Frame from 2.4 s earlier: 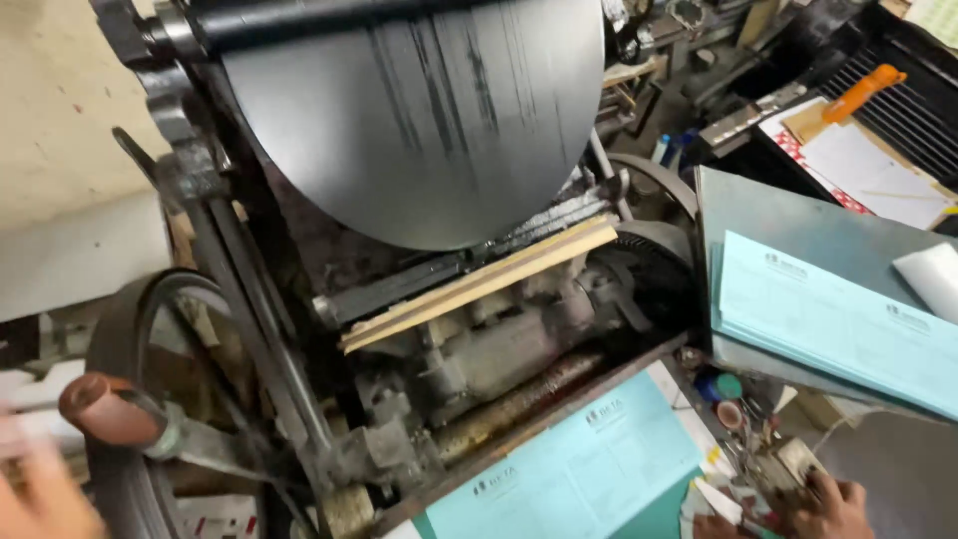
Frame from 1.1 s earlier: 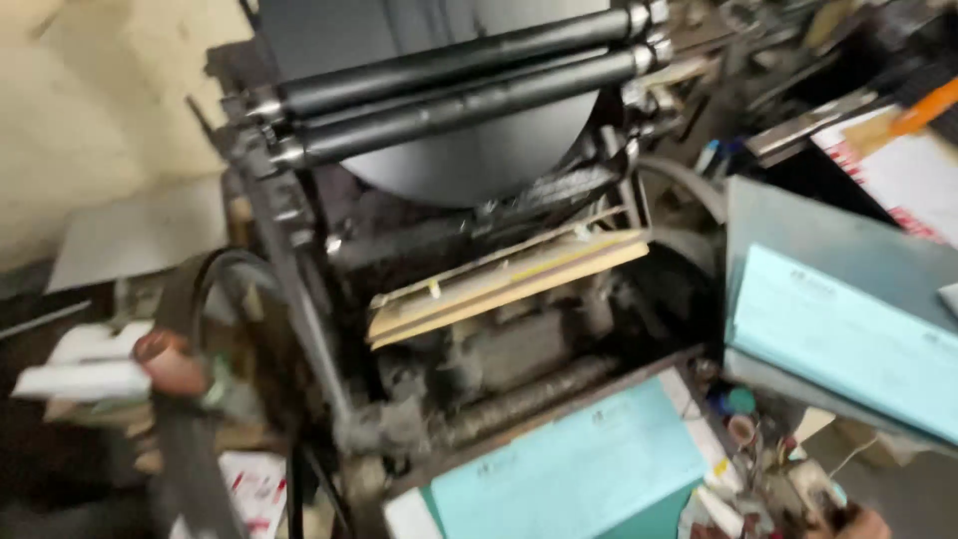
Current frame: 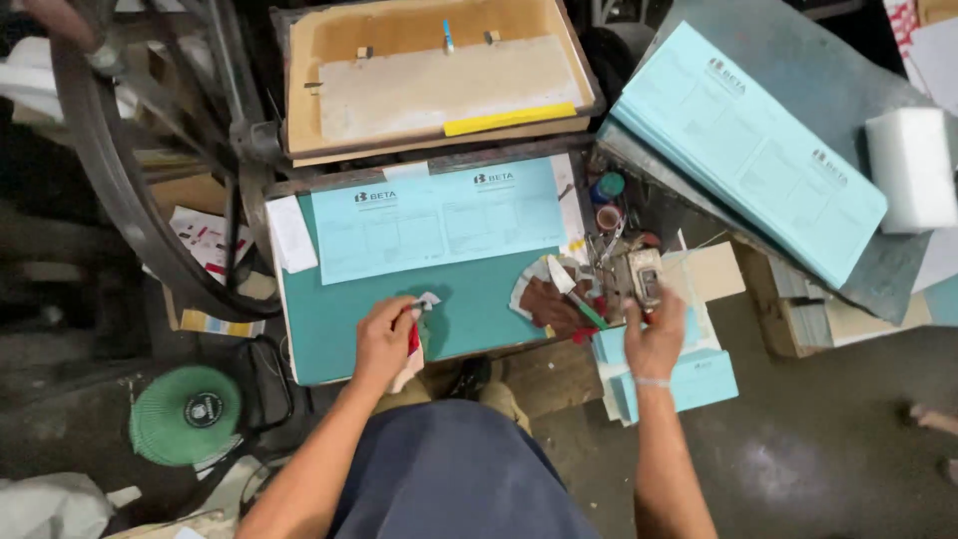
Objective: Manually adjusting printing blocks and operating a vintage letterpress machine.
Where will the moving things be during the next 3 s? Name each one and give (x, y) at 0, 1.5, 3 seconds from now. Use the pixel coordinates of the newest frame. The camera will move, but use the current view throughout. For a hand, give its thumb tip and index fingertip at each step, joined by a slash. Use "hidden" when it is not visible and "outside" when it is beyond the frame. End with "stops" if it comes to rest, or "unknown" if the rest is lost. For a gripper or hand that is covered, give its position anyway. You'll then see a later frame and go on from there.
red, blue and peach cloth rag: (410, 344) (469, 360) (469, 360)
brown and grey cloth rag: (548, 301) (548, 301) outside
left hand: (411, 316)/(410, 303) (522, 322)/(513, 301) outside
right hand: (629, 303)/(654, 286) (585, 310)/(588, 295) (589, 272)/(602, 230)

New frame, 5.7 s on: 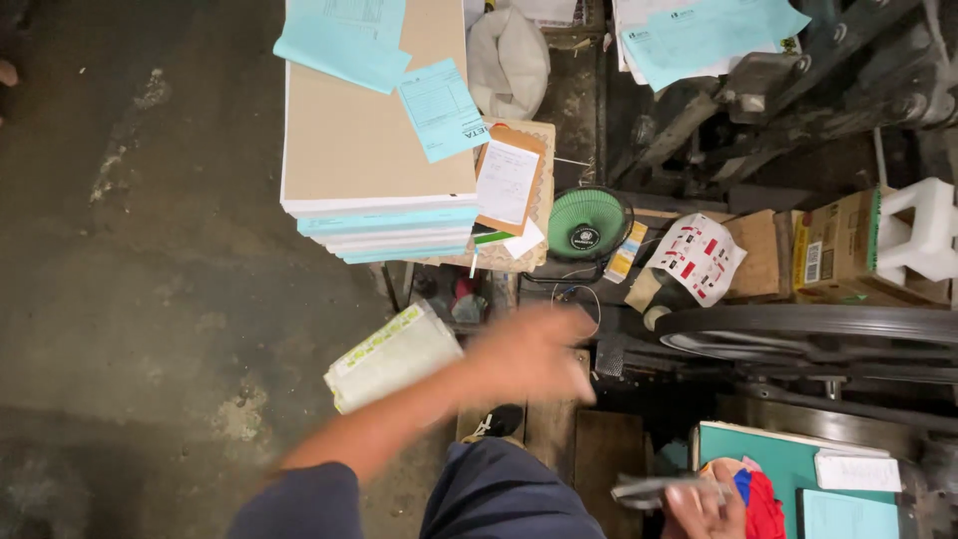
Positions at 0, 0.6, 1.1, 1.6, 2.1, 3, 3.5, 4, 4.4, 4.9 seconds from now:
red, blue and peach cloth rag: (748, 497) (748, 497) (748, 497) (745, 412) (783, 453) (770, 420) (778, 456) stops
small flat grey object: hidden (470, 245) (335, 133) hidden hidden hidden hidden hidden hidden hidden
left hand: (572, 385)/(572, 322) (481, 251)/(467, 226) (346, 165)/(320, 148) unknown

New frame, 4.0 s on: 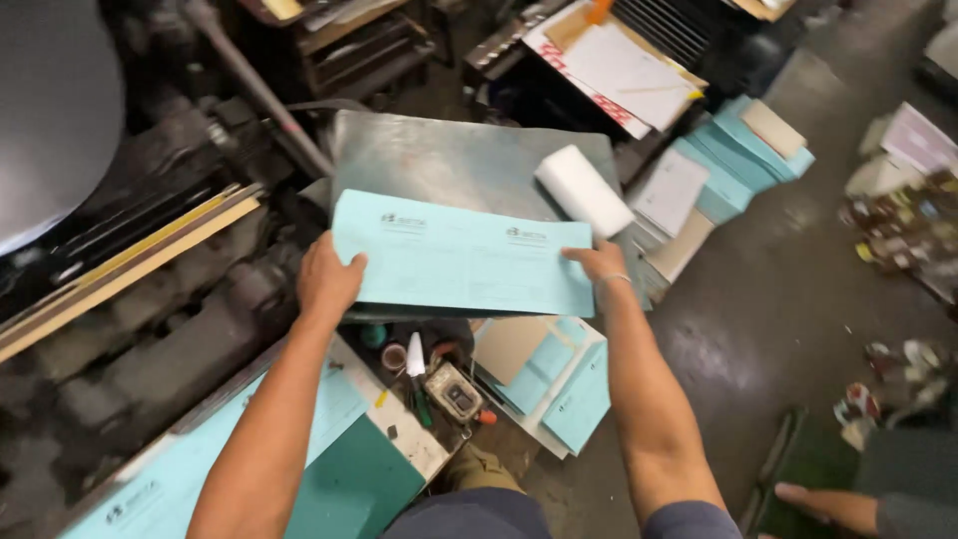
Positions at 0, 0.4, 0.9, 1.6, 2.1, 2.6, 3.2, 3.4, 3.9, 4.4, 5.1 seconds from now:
stack of light blue printed forms: (464, 258) (460, 271) (453, 275) (464, 260) (490, 245) (490, 261) (463, 265) (469, 261) (468, 254) (460, 256) (471, 237)
left hand: (362, 259)/(337, 239) (356, 262)/(331, 248) (335, 254)/(314, 243) (359, 247)/(323, 252) (369, 266)/(338, 243) (371, 273)/(346, 248) (348, 260)/(342, 259) (351, 272)/(353, 254) (353, 273)/(354, 253) (354, 254)/(353, 247) (365, 263)/(340, 237)
right hand: (565, 255)/(575, 248) (559, 261)/(565, 256) (564, 270)/(558, 267) (570, 230)/(566, 236) (595, 255)/(603, 227) (585, 262)/(593, 237) (559, 269)/(560, 247) (560, 268)/(558, 241) (568, 251)/(572, 229) (573, 251)/(578, 240) (601, 262)/(610, 235)

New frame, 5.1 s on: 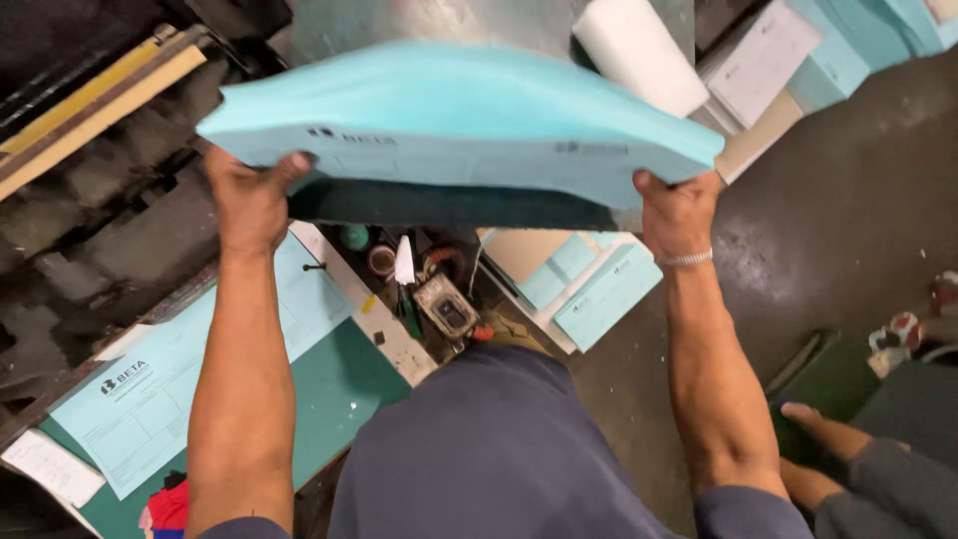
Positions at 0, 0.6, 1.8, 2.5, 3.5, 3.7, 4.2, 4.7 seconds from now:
stack of light blue printed forms: (457, 127) (485, 178) (464, 156) (466, 159) (472, 126) (484, 118) (485, 128) (486, 128)
left hand: (314, 156)/(280, 117) (341, 187)/(321, 153) (330, 137)/(335, 104) (349, 108)/(357, 77) outside outside (403, 29)/outside outside
right hand: (628, 174)/(647, 136) (616, 203)/(640, 161) (601, 174)/(606, 144) (607, 175)/(629, 146) (625, 146)/(646, 119) stops

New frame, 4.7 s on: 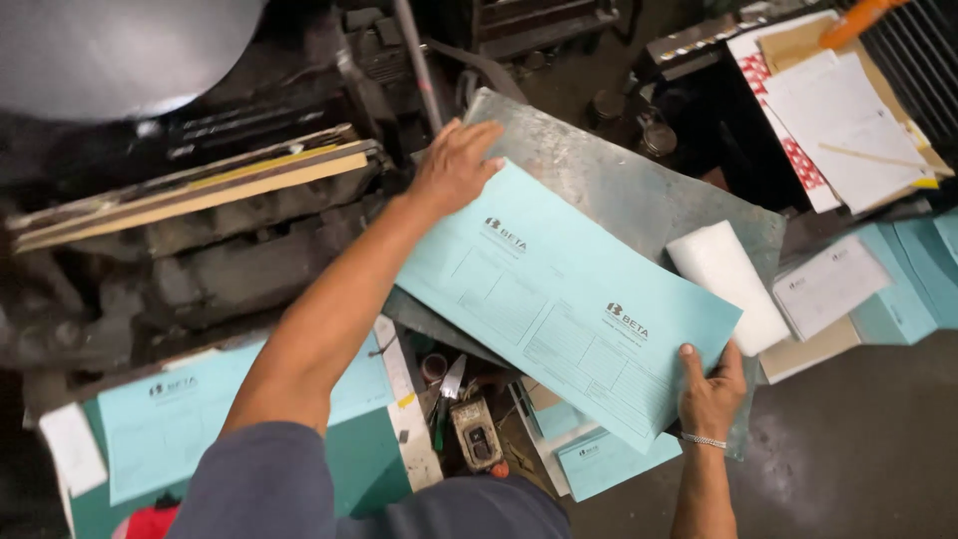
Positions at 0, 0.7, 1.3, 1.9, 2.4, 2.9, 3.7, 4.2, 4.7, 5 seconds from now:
stack of light blue printed forms: (566, 304) (499, 302) stops
white foam block: (730, 281) (702, 262) (604, 306) outside outside outside stops
single light blue printed form: hidden hidden hidden hidden hidden (438, 375) (417, 326) (243, 310) (191, 266) (162, 270)
left hand: (505, 171)/(496, 144) (447, 375)/(437, 347) outside/(258, 521) outside outside (256, 515)/(262, 489) (202, 414)/(202, 402) (32, 386)/(26, 382) unknown
right hand: (684, 347)/(709, 329) (714, 309)/(755, 271) (643, 381)/(634, 347) outside/(358, 529) (369, 527)/(361, 502) (415, 363)/(406, 346) (521, 391)/(511, 380) (374, 323)/(361, 318) (305, 247)/(298, 249) (271, 260)/(252, 247)

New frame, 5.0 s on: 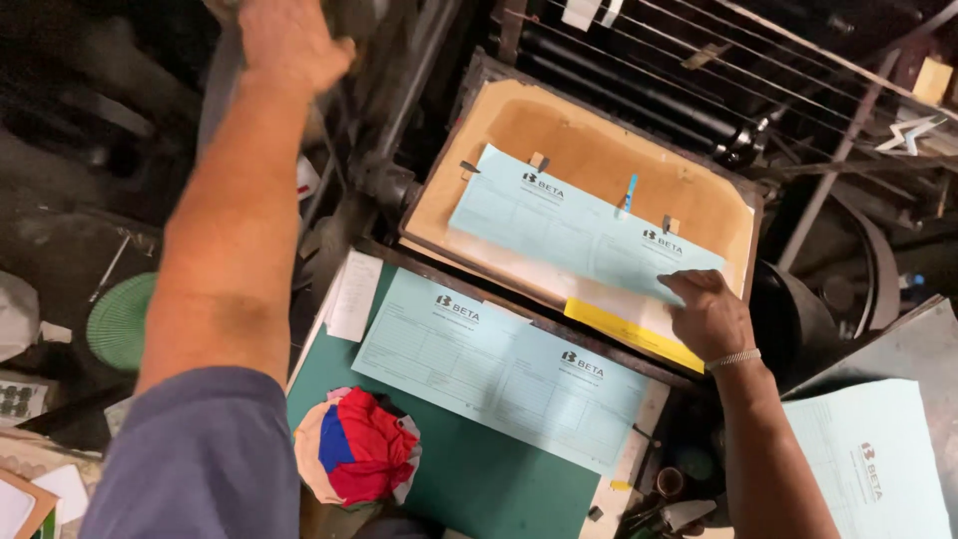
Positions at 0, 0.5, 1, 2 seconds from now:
red, blue and peach cloth rag: (356, 446) (356, 446) (335, 439) (340, 454)
press lever with red-brown handle: (239, 12) (136, 119) (52, 309) (52, 309)
left hand: (346, 40)/(308, 1) (243, 187)/(150, 129) (311, 458)/(290, 426) (357, 445)/(347, 416)
right hand: (667, 305)/(663, 280) (640, 479)/(653, 455) outside/(686, 531) outside

